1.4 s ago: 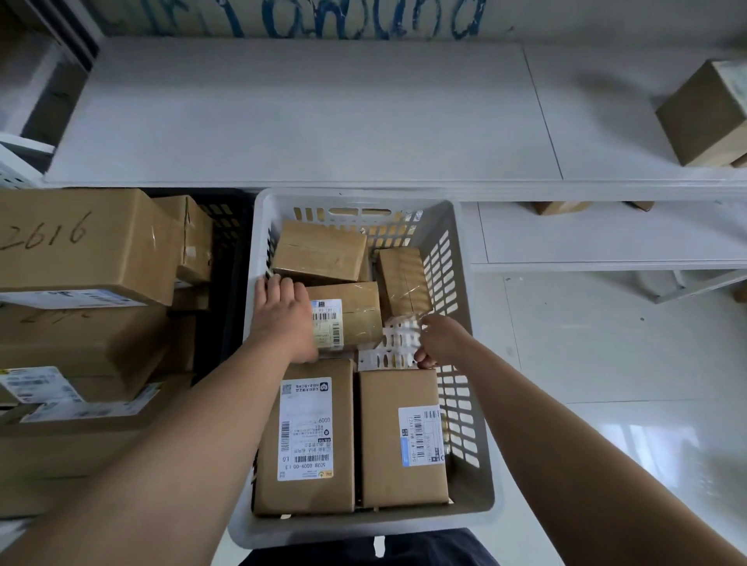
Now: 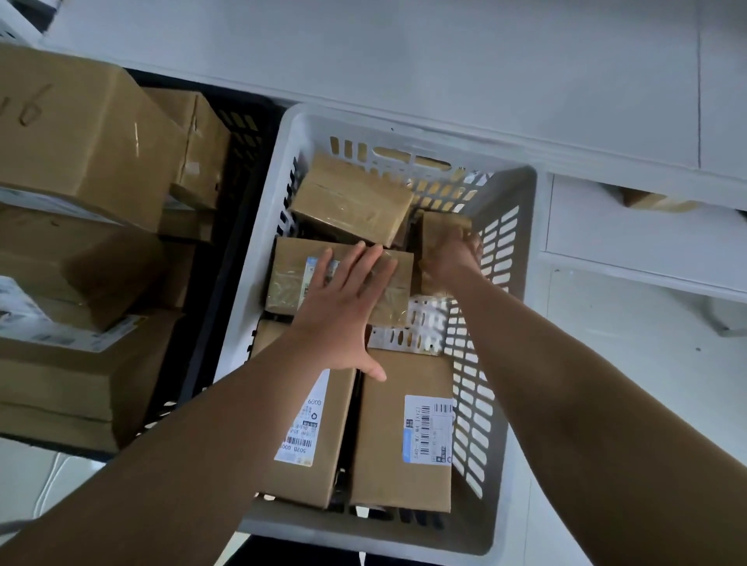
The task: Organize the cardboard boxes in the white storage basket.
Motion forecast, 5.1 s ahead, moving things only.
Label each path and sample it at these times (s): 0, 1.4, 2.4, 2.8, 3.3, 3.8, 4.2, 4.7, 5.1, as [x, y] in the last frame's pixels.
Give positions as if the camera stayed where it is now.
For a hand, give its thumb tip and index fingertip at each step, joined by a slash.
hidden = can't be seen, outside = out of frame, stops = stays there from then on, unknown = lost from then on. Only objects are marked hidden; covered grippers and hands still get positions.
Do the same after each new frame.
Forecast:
small taped cardboard box: [441, 247] [437, 316] [450, 279] [434, 247] [463, 266] [465, 239] [452, 289] [446, 314] [426, 307]
taped cardboard box with green and white label: [338, 281] [335, 284] [323, 296] [323, 296] [323, 296] [351, 296] [357, 277] [352, 239] [369, 158]
left hand: [387, 373]/[391, 252] [384, 377]/[388, 254] [471, 280]/[418, 263] [466, 257]/[408, 238] [466, 269]/[420, 222] [363, 340]/[340, 249] [343, 316]/[356, 219] [345, 273]/[338, 160] [366, 233]/[316, 100]
right hand: [431, 261]/[455, 232] [412, 266]/[432, 279] [496, 259]/[473, 255] [467, 258]/[452, 232] [424, 229]/[484, 179] [447, 201]/[510, 180] [429, 238]/[479, 228] [429, 253]/[462, 245] [411, 272]/[462, 259]

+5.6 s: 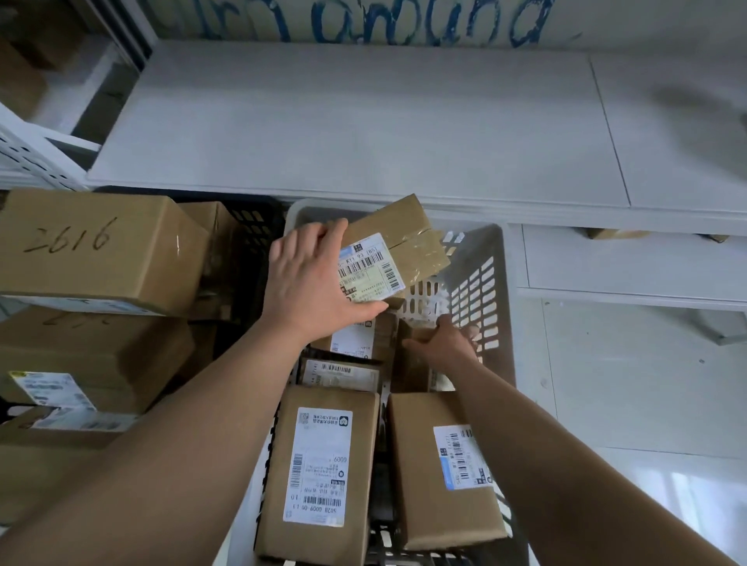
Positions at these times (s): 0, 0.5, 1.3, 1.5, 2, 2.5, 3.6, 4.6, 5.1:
small taped cardboard box: [418, 362] [413, 374] [415, 377] [415, 377] hidden hidden hidden hidden hidden
taped cardboard box with green and white label: [381, 257] [375, 261] [377, 279] [376, 279] [377, 281] [359, 257] [299, 191] [310, 261] [322, 240]
taped cardboard box with white label: hidden hidden hidden hidden hidden hidden [405, 282] [436, 292] [436, 277]
cardboard box with blue and white label: [446, 469] [446, 469] [434, 470] [436, 470] [436, 396] [433, 407] stops
left hand: [384, 306]/[338, 223] [380, 307]/[334, 228] [382, 329]/[336, 242] [381, 329]/[335, 242] [379, 330]/[335, 242] [372, 297]/[307, 218] [326, 236]/[231, 178] [340, 268]/[256, 258] [352, 250]/[269, 237]
right hand: [404, 346]/[435, 326] [408, 373]/[421, 369] [392, 409]/[412, 386] [380, 410]/[414, 386] [396, 348]/[444, 327] [400, 367]/[440, 325] [429, 268]/[453, 246] [469, 347]/[469, 275] [467, 316]/[424, 257]

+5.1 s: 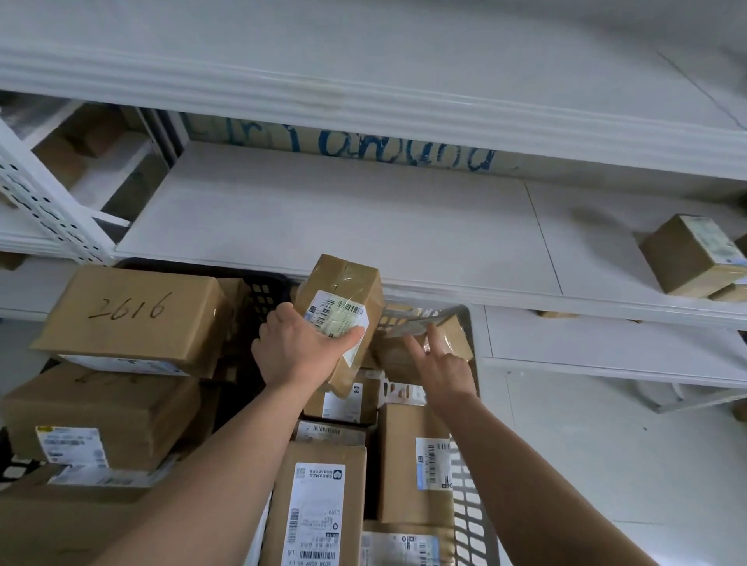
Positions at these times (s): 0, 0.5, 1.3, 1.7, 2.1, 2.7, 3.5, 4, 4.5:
taped cardboard box with green and white label: [338, 317] [340, 322] [346, 329] [345, 334] [346, 333] [378, 352] [397, 374] [401, 375] [404, 374]
taped cardboard box with white label: [420, 348] [404, 365] [407, 338] [401, 355] [406, 361] [408, 352] [410, 338] stops
left hand: [360, 325]/[292, 312] [360, 321]/[301, 313] [370, 335]/[306, 311] [368, 336]/[306, 312] [368, 337]/[308, 318] [364, 315]/[333, 314] [360, 367]/[358, 347] [370, 362]/[359, 346] [374, 361]/[366, 348]
right hand: [445, 380]/[410, 331] [412, 383]/[422, 363] [434, 345]/[433, 327] [436, 370]/[427, 353] [429, 385]/[417, 369] [423, 319]/[418, 327] [450, 365]/[444, 370] [460, 371]/[453, 368] [431, 391]/[429, 350]

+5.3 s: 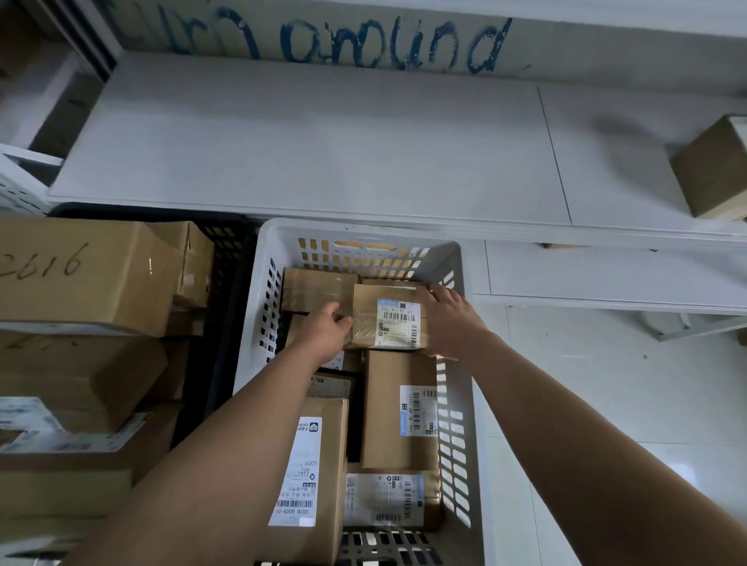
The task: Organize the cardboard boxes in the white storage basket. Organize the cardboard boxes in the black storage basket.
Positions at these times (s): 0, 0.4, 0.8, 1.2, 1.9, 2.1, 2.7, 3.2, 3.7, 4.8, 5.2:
cardboard box marked 2616: [72, 275] [72, 275] [72, 275] [72, 275] [76, 278] [96, 271] [92, 291] [197, 321] [241, 321] [229, 268] [203, 264]
cardboard box marked 2613: [189, 259] [189, 259] [189, 259] [189, 259] [189, 259] [189, 259] [189, 259] [189, 259] [189, 259] [149, 260] [92, 248]
left hand: [349, 314]/[335, 298] [315, 338]/[310, 324] [269, 388]/[277, 370] [172, 475]/[185, 445] outside outside outside [70, 313]/[93, 311] [133, 299]/[153, 291] [73, 264]/[79, 277] [43, 245]/[28, 250]
right hand: [424, 355]/[417, 285] [406, 374]/[405, 309] [383, 405]/[390, 358] [324, 460]/[326, 414] [95, 295]/[163, 285] [91, 279]/[158, 274] [68, 316]/[136, 326] [207, 356]/[222, 353] [245, 355]/[274, 354] [187, 285]/[284, 296] [166, 277]/[254, 294]

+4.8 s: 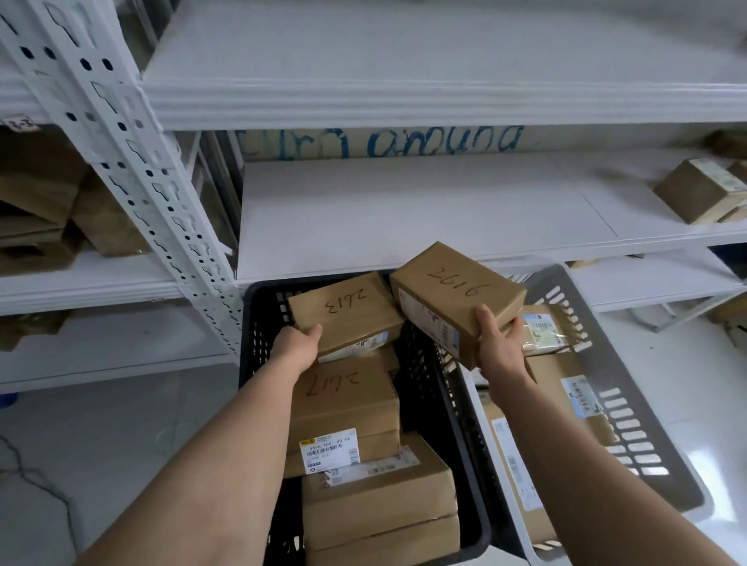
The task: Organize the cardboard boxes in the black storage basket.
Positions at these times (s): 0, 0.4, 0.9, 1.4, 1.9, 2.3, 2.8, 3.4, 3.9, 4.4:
cardboard box marked 2616: [456, 300] [425, 303] [402, 312] [388, 312] stops
cardboard box marked 2613: [347, 315] [314, 312] [302, 312] stops
cardboard box marked 2617: [343, 414] [343, 414] [343, 414] [343, 414] [316, 414] [298, 396] [312, 404] [306, 410] stops
wide cardboard box with white and yellow label: [379, 508] [379, 508] [379, 508] [379, 508] [379, 508] [379, 508] [380, 513] [373, 521] [369, 533] [358, 538]
left hand: [317, 323]/[303, 337] [290, 312]/[264, 320] [266, 321]/[243, 307] [274, 322]/[247, 293] [274, 387]/[266, 400] [260, 383]/[240, 369] [269, 413]/[263, 418] [315, 474]/[301, 479] [306, 498]/[286, 491] [301, 497]/[289, 507]
right hand: [479, 305]/[505, 312] [446, 307]/[471, 318] [402, 325]/[445, 331] [393, 333]/[400, 346] [360, 380]/[371, 402] [353, 397]/[348, 403] [402, 449]/[413, 442] [417, 431]/[429, 439] [425, 469]/[422, 463] [410, 466]/[413, 478]

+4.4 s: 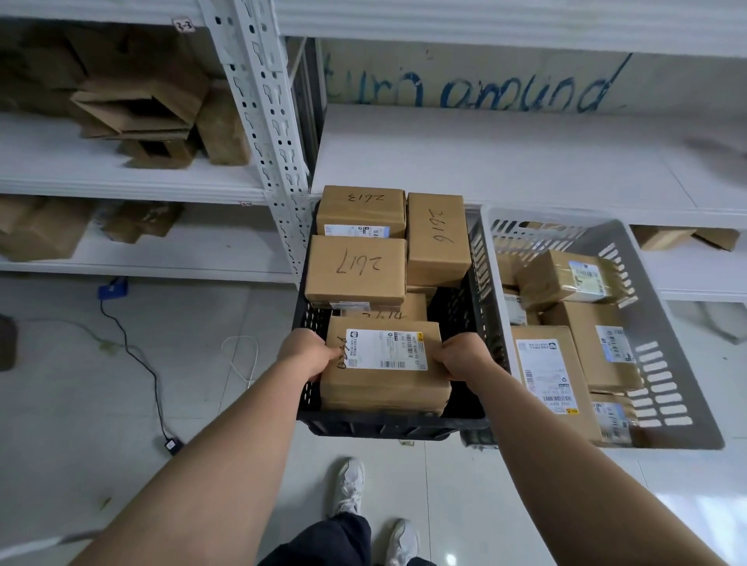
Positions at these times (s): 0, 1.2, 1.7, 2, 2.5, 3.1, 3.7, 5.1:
cardboard box marked 2617: [356, 271] [356, 271] [354, 254] [359, 271] [368, 297] [364, 298] [371, 298] [454, 302]
wide cardboard box with white and yellow label: [385, 365] [374, 368] [367, 351] stops
left hand: [343, 349]/[333, 357] [323, 370]/[326, 376] [309, 272]/[304, 271] [323, 282]/[316, 296] [336, 279]/[322, 307] [360, 286]/[312, 262] [363, 285]/[324, 265] [428, 282]/[414, 267]
right hand: [435, 351]/[436, 362] [428, 376]/[429, 375] [407, 284]/[400, 284] [416, 289]/[418, 297] [423, 302]/[421, 321] [425, 358]/[413, 362] [421, 288]/[412, 315] [474, 299]/[475, 310]

